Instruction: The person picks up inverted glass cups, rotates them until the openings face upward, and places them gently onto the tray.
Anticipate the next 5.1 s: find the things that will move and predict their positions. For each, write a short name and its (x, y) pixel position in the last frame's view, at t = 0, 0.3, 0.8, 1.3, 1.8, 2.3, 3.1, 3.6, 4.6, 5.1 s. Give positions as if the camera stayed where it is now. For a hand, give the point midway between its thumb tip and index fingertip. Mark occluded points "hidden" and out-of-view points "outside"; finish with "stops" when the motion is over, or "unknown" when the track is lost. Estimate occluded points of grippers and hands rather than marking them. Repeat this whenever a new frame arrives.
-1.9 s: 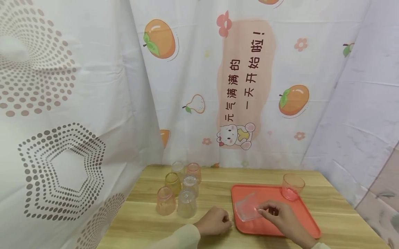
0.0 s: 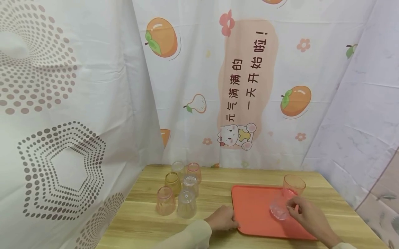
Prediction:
clear faceted glass cup: (282, 205) (289, 205) (297, 205) (302, 206) stops
left hand: (236, 232) (235, 232) (236, 232) (235, 231) (235, 231) (236, 231) (236, 231) (236, 231) (231, 227) (216, 208)
right hand: (288, 210) (294, 210) (300, 209) (304, 211) (303, 208) (289, 214) (267, 229) (255, 236) (250, 240) (250, 240)

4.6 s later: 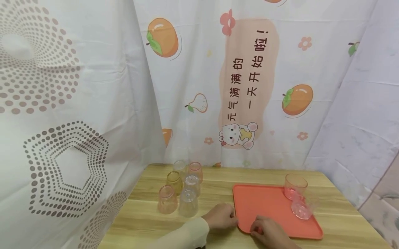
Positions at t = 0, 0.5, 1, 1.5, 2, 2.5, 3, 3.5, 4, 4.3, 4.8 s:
clear textured glass cup: (188, 203) (188, 203) (188, 203) (188, 203) (188, 203) (191, 205) (191, 205) (191, 206) (193, 207) (196, 207) (201, 207)
left hand: (233, 226) (217, 206) (200, 198) (194, 198) (193, 199) (194, 198) (193, 199) (191, 201) (194, 201) (196, 200) (203, 203)

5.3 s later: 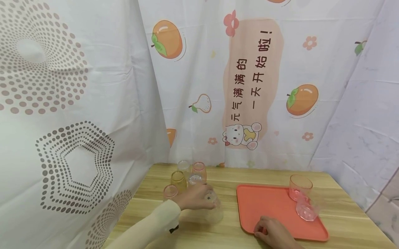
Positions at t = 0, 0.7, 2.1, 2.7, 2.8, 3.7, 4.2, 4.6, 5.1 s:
clear textured glass cup: (213, 207) (223, 206) (240, 210) (243, 206) (242, 206) (251, 204) (257, 204) (263, 205) (275, 209)
left hand: (214, 202) (224, 204) (233, 206) (233, 209) (232, 209) (235, 224) (237, 225) stops
right hand: (255, 239) (251, 237) (248, 219) (251, 215) (251, 215) (261, 215) (267, 214) (272, 215) (283, 219)

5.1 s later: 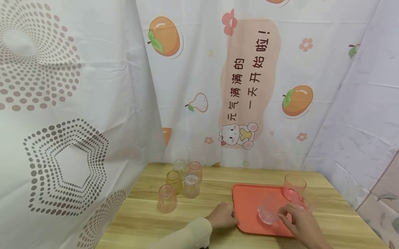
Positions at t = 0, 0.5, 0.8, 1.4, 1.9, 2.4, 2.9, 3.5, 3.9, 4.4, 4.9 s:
clear textured glass cup: (271, 209) (281, 213) (285, 214) (296, 219) (297, 220) stops
right hand: (278, 218) (288, 223) (292, 224) (298, 228) (299, 230) (294, 224) (280, 227) (264, 233) (257, 236) (252, 239) (247, 238)

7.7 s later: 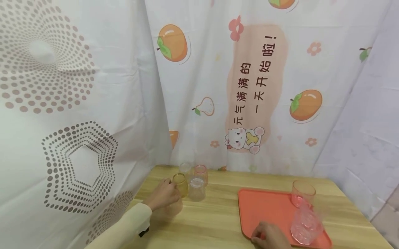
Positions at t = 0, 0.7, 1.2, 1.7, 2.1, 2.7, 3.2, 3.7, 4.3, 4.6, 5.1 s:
peach-pink glass cup: (173, 205) (174, 201) (175, 201) (173, 201) (176, 202) (184, 207) (190, 208) (197, 211) (204, 213) (209, 213) (217, 212)
left hand: (176, 197) (175, 198) (174, 198) (174, 198) (175, 198) (180, 204) (185, 205) (192, 206) (200, 208) (205, 208) (213, 207)
right hand: (252, 245) (252, 244) (252, 244) (252, 243) (253, 244) (253, 244) (252, 244) (252, 244) (252, 245) (249, 241) (244, 237)

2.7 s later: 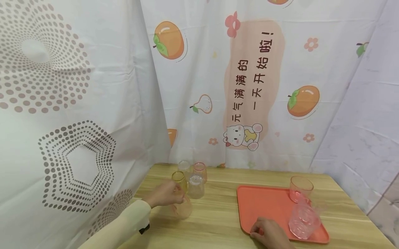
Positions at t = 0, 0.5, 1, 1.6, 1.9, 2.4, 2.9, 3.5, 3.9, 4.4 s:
peach-pink glass cup: (181, 205) (188, 206) (195, 208) (203, 210) (207, 210) (215, 209) (222, 209) (227, 208) (227, 208) (231, 207)
left hand: (178, 201) (183, 202) (190, 204) (199, 205) (203, 205) (211, 204) (217, 202) (219, 205) (218, 208) (221, 212)
right hand: (251, 240) (251, 240) (251, 240) (251, 241) (248, 237) (242, 233) (235, 226) (238, 219) (238, 218) (242, 214)

